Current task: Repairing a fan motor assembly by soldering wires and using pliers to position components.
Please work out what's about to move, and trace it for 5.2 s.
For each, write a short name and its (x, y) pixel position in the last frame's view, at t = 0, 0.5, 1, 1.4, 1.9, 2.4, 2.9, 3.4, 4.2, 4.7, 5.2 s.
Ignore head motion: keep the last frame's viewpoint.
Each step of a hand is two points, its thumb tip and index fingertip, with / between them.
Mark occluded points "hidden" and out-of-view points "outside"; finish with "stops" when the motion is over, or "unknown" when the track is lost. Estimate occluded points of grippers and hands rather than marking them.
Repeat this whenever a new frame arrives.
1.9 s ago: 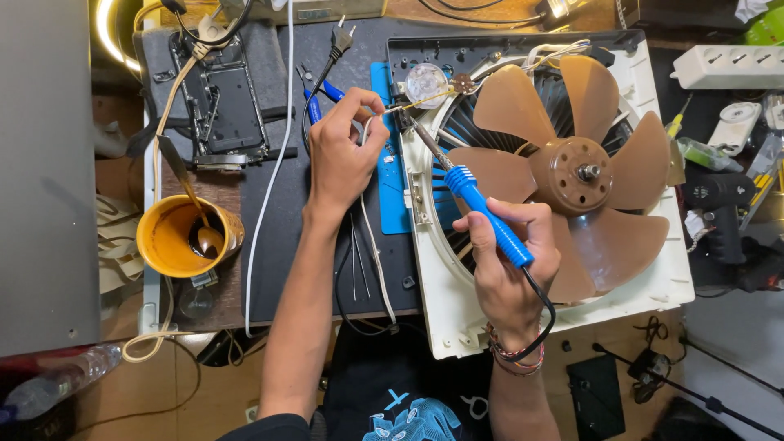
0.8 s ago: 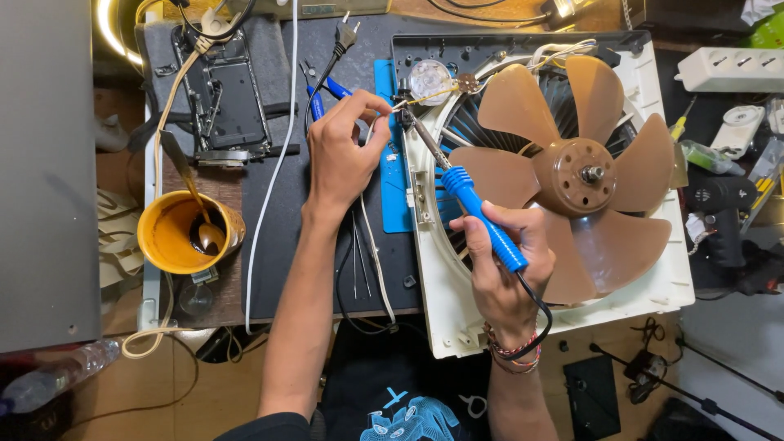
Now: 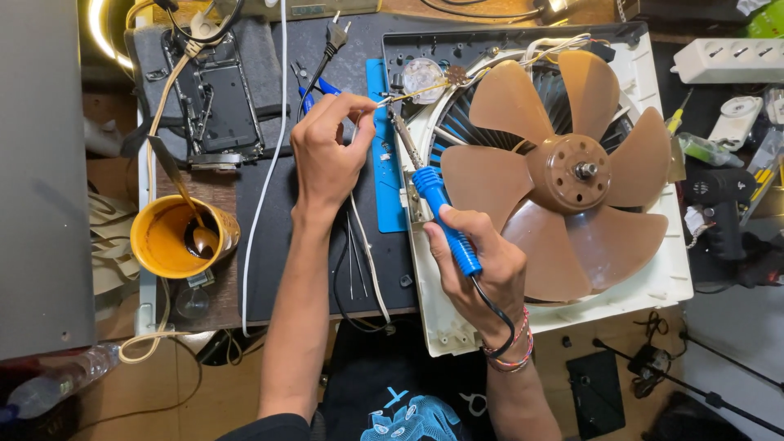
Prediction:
blue soldering iron: (431, 190) (449, 191) (449, 192) (449, 192) (459, 183) (499, 179) (512, 197) (503, 194) (510, 193) (530, 202) (530, 205)
white power wire: (360, 119) (363, 121) (362, 121) (362, 122) (369, 111) (386, 92) (396, 87) (393, 91) (372, 123) (384, 124) (393, 103)
left hand: (366, 109)/(375, 112) (370, 114)/(377, 114) (370, 111)/(379, 113) (371, 110)/(378, 114) (369, 110)/(380, 107) (376, 101)/(388, 95) (381, 95)/(392, 90) (376, 97)/(388, 95) (372, 126)/(377, 121) (394, 123)/(389, 120) (396, 101)/(398, 109)
right hand: (432, 228)/(443, 217) (456, 228)/(468, 220) (455, 225)/(469, 213) (459, 224)/(470, 214) (461, 227)/(476, 215) (502, 225)/(517, 214) (528, 242)/(522, 220) (523, 224)/(513, 207) (540, 231)/(547, 221) (560, 245)/(567, 231) (562, 251)/(565, 235)

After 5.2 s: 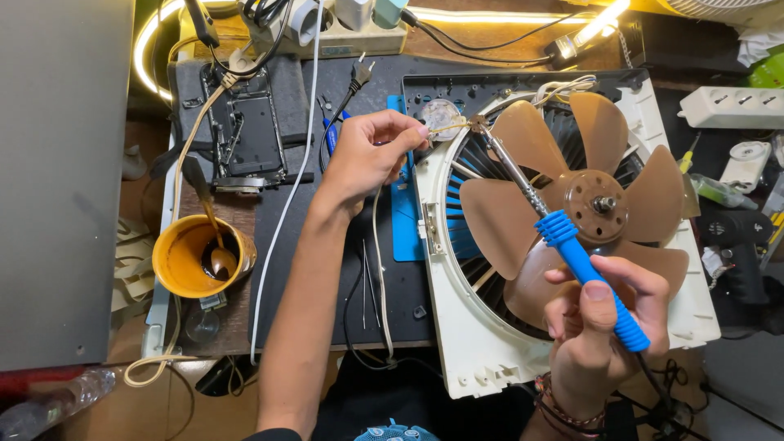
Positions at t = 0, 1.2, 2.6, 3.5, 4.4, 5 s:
blue soldering iron: (561, 235) (511, 212) (477, 200) (484, 200) (480, 201) (477, 198)
white power wire: (423, 134) (384, 138) (384, 141) (388, 139) (383, 139) (382, 137)
left hand: (425, 132)/(426, 139) (401, 131)/(398, 125) (403, 133)/(397, 122) (403, 132)/(397, 122) (403, 133)/(397, 120) (400, 126)/(394, 120)
right hand: (599, 282)/(598, 266) (545, 238)/(550, 232) (500, 222)/(512, 214) (509, 229)/(520, 215) (505, 229)/(514, 216) (501, 230)/(512, 213)

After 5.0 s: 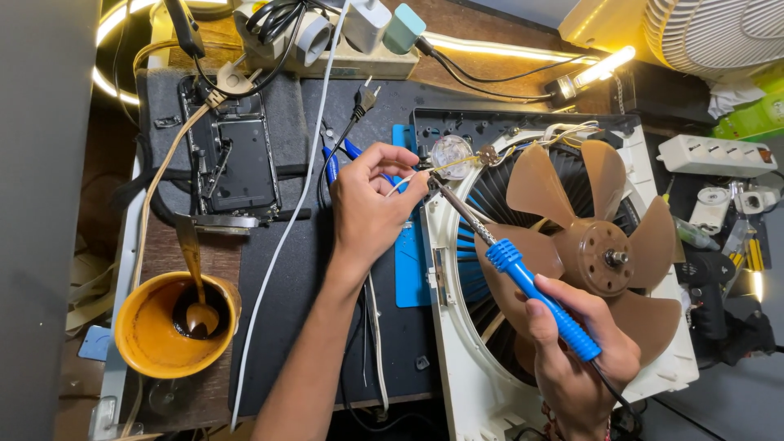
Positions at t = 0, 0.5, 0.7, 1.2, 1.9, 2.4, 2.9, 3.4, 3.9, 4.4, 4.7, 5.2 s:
blue soldering iron: (508, 261) (519, 251) (517, 248) (507, 239) (505, 232) (504, 232) (503, 230) (499, 235) (497, 239) (498, 245) (502, 244) (507, 240)
white power wire: (402, 184) (415, 177) (409, 175) (399, 172) (395, 170) (391, 168) (391, 170) (392, 171) (397, 171) (403, 173) (405, 174) (399, 170)
left hand: (423, 174)/(416, 165) (437, 164)/(426, 163) (432, 160)/(423, 162) (419, 160)/(410, 158) (413, 160)/(406, 158) (411, 153)/(402, 157) (411, 156)/(402, 161) (412, 159)/(403, 161) (416, 159)/(407, 163) (422, 162)/(414, 164) (424, 160)/(415, 164) (417, 156)/(409, 163)
right hand: (537, 300)/(548, 281) (541, 295)/(552, 271) (539, 294)/(550, 270) (531, 284)/(542, 259) (537, 266)/(541, 247) (534, 272)/(546, 248) (527, 270)/(538, 249) (519, 273)/(524, 257) (520, 277)/(518, 259) (508, 276)/(521, 258) (518, 277)/(513, 248) (518, 271)/(519, 248)

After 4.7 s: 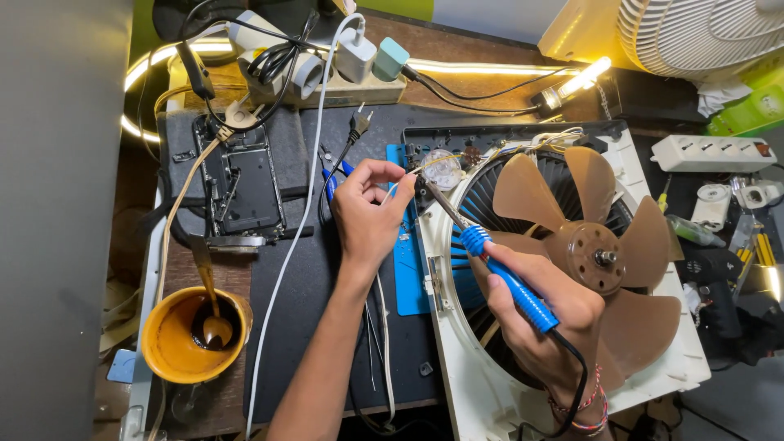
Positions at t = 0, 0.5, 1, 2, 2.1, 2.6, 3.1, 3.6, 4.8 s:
blue soldering iron: (480, 245) (484, 240) (479, 242) (487, 238) (482, 236) (480, 240) (477, 238) (480, 238) (493, 234)
right hand: (497, 274)/(491, 248) (495, 268)/(495, 247) (497, 268)/(486, 255) (497, 272)/(495, 249) (495, 270)/(487, 250) (491, 273)/(488, 252) (489, 270)/(484, 257) (484, 266)/(490, 248) (509, 250)/(518, 236)

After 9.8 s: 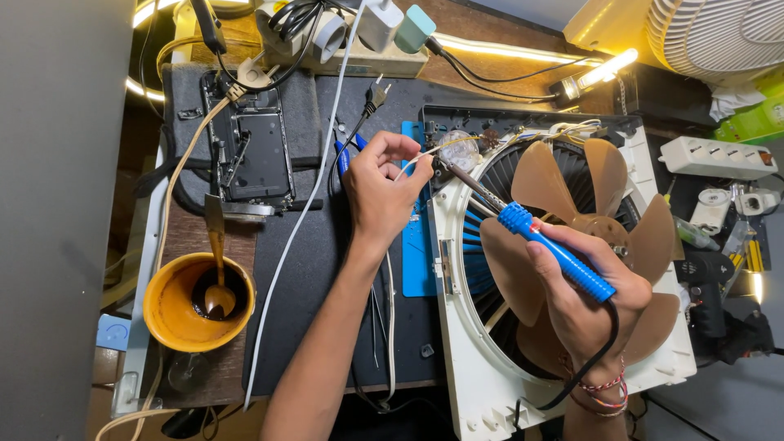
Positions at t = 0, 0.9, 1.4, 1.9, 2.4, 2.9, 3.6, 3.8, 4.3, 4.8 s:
right hand: (536, 243)/(545, 228) (535, 245)/(545, 229) (533, 244)/(545, 228) (531, 247)/(542, 229) (533, 248)/(544, 230) (536, 245)/(547, 226) (511, 256)/(528, 230) stops

